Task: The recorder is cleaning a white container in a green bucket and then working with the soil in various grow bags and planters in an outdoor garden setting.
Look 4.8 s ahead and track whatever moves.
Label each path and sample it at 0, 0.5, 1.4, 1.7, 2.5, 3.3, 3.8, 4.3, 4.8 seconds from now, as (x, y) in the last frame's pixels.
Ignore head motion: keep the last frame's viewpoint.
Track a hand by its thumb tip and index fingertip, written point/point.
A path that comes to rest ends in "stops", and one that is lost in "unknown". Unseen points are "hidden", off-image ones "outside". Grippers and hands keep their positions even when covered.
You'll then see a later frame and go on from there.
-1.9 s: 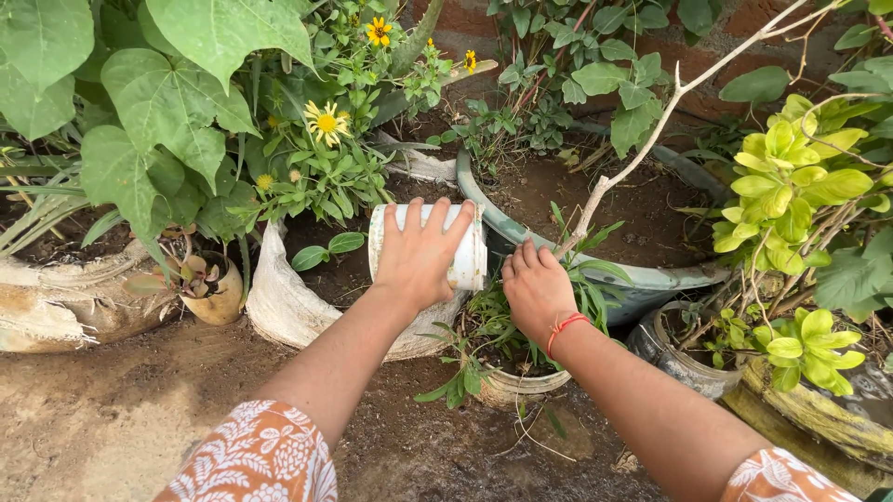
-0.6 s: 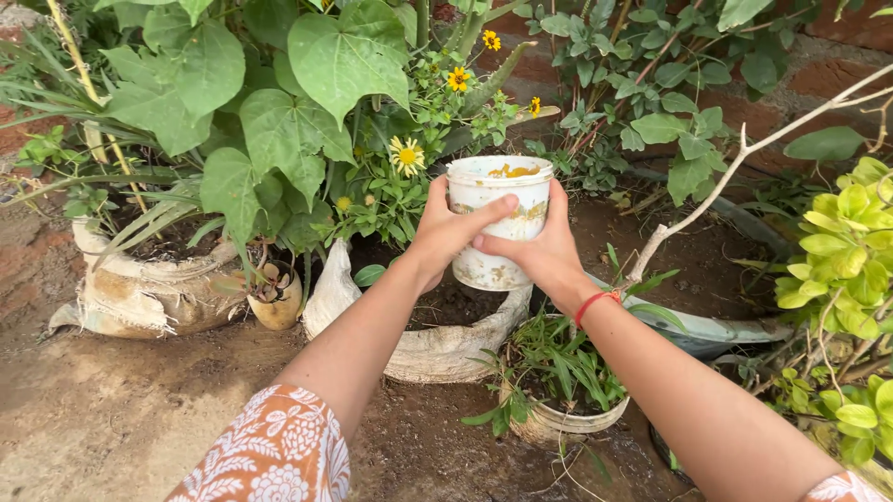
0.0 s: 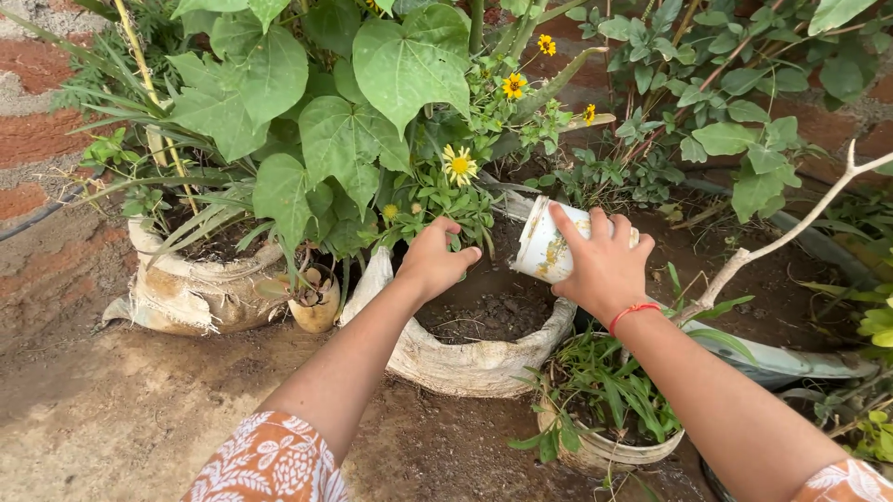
white paint-stained plastic container: (569, 244) (548, 239) (528, 255) (531, 251) (741, 270) outside outside outside outside
left hand: (478, 255)/(454, 231) (476, 265)/(457, 241) (551, 242)/(476, 203) (553, 241)/(513, 201) (824, 293)/(703, 183) outside outside outside outside
right hand: (560, 293)/(551, 209) (557, 265)/(510, 214) (503, 266)/(595, 215) (500, 257)/(597, 211) (701, 301)/(865, 232) outside outside outside outside

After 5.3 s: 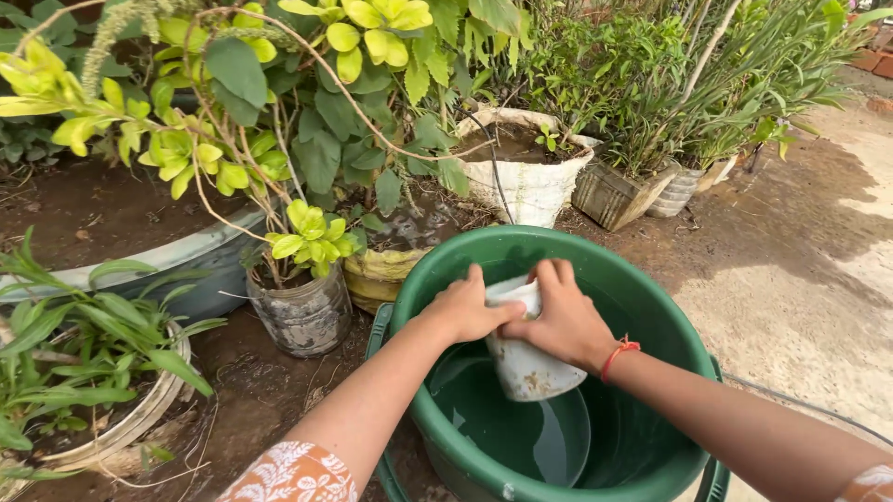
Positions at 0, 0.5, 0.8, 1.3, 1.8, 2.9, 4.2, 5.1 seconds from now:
white paint-stained plastic container: (532, 339) (521, 411) (516, 406) (523, 407) (523, 390) (494, 316) (60, 351) (14, 278)
left hand: (524, 305)/(473, 264) (483, 378)/(486, 354) (482, 368)/(483, 355) (491, 372)/(489, 353) (485, 372)/(497, 344) (512, 317)/(441, 207) (69, 365)/outside (7, 282)/outside
right hand: (503, 333)/(532, 282) (480, 402)/(471, 350) (481, 388)/(473, 342) (497, 375)/(524, 361) (504, 351)/(532, 351) (470, 266)/(530, 280) (129, 250)/(139, 225) outside/(43, 198)

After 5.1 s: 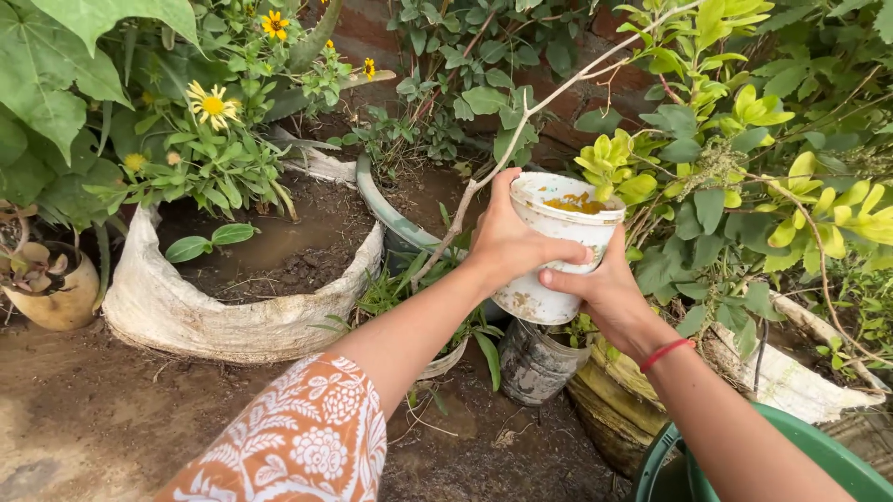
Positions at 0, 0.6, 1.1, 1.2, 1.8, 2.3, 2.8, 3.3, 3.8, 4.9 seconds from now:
white paint-stained plastic container: (555, 248) (594, 221) (524, 225) (518, 224) (527, 220) (522, 222) (523, 215) (525, 207) (545, 202) (537, 200)
left hand: (580, 256)/(516, 169) (540, 226)/(532, 189) (487, 278)/(487, 240) (485, 283)/(484, 243) (474, 292)/(477, 256) (476, 267)/(481, 236) (490, 272)/(490, 230) (497, 282)/(489, 230) (476, 292)/(477, 248) (447, 291)/(455, 254)
right hand: (541, 275)/(587, 209) (568, 225)/(634, 185) (491, 224)/(558, 189) (486, 222)/(560, 185) (497, 223)/(566, 183) (501, 223)/(565, 183) (499, 216)/(566, 182) (503, 212)/(552, 172) (528, 203)/(565, 175) (520, 202)/(560, 167)

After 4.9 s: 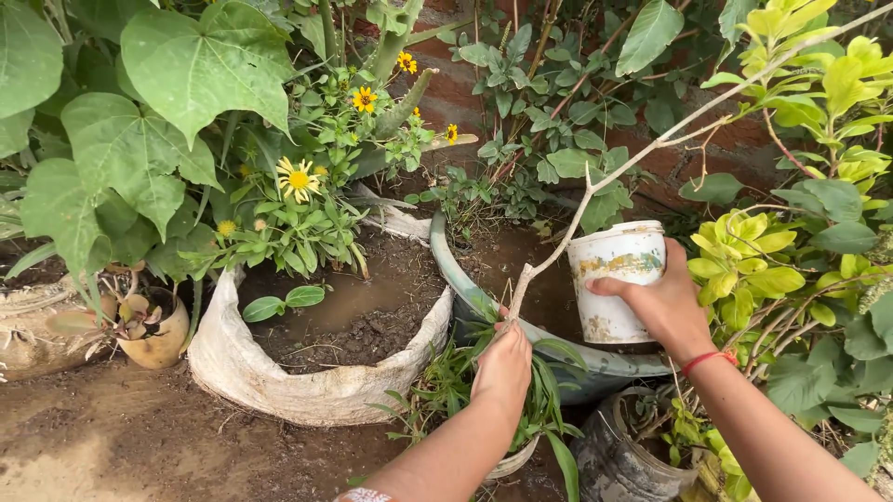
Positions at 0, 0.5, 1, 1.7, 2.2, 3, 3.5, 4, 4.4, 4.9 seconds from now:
white paint-stained plastic container: (619, 282) (644, 287) (673, 318) (447, 260) (382, 253) (194, 241) (144, 220) (136, 164) (77, 164) (66, 177)
left hand: (499, 378)/(512, 332) (560, 391)/(579, 379) (648, 342)/(565, 235) (423, 259)/(387, 218) (362, 231)/(346, 222) (133, 220)/(160, 200) (59, 182)/(131, 183) (180, 338)/(226, 311) (124, 336)/(158, 267) (41, 330)/(71, 268)
right hand: (597, 284)/(652, 241) (624, 291)/(667, 267) (664, 345)/(724, 283) (442, 274)/(473, 213) (375, 255)/(420, 206) (176, 247)/(241, 194) (78, 231)/(167, 172) (90, 165)/(175, 105) (30, 173)/(112, 96) (13, 186)/(96, 100)

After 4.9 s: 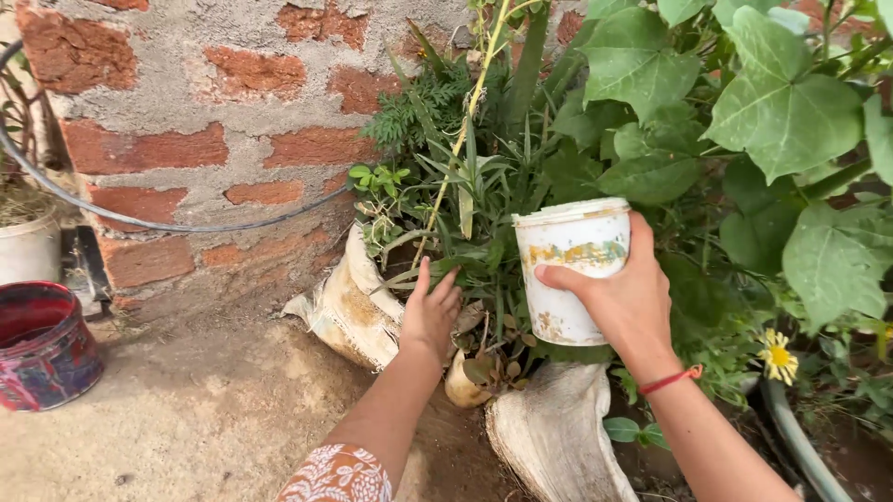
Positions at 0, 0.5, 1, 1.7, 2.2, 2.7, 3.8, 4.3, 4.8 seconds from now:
white paint-stained plastic container: (575, 273) (545, 251) (540, 256) (526, 247) (524, 250) (513, 260) (490, 252) (496, 253) (490, 260)
left hand: (430, 351)/(461, 305) (421, 364)/(439, 317) (418, 348)/(443, 316) (405, 332)/(406, 326) (402, 311)/(426, 272) (384, 345)/(417, 287) (391, 344)/(426, 289) (388, 342)/(427, 292) (384, 342)/(428, 297)
right hand: (545, 272)/(623, 213) (515, 260)/(584, 199) (509, 273)/(564, 201) (491, 248)/(566, 192) (491, 246)/(575, 202) (474, 262)/(566, 205) (457, 255)/(533, 202) (465, 252)/(529, 210) (457, 264)/(521, 209)

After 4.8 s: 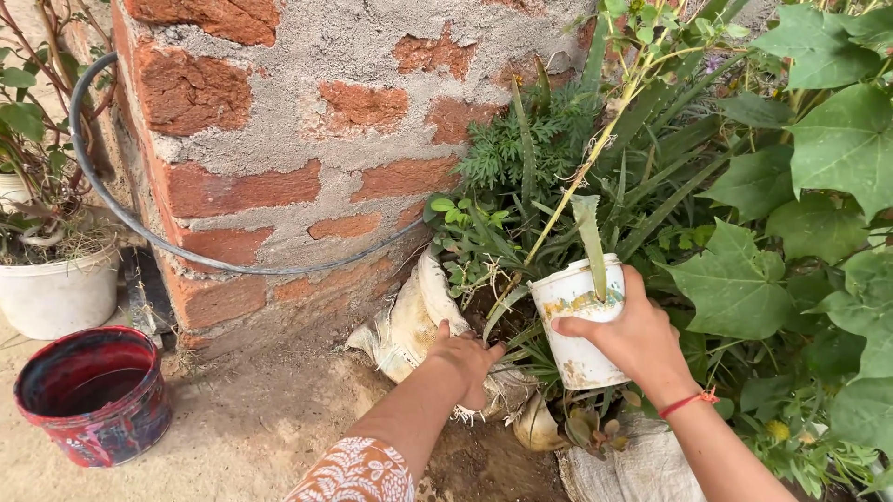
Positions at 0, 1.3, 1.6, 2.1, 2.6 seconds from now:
white paint-stained plastic container: (587, 322) (575, 317) stops

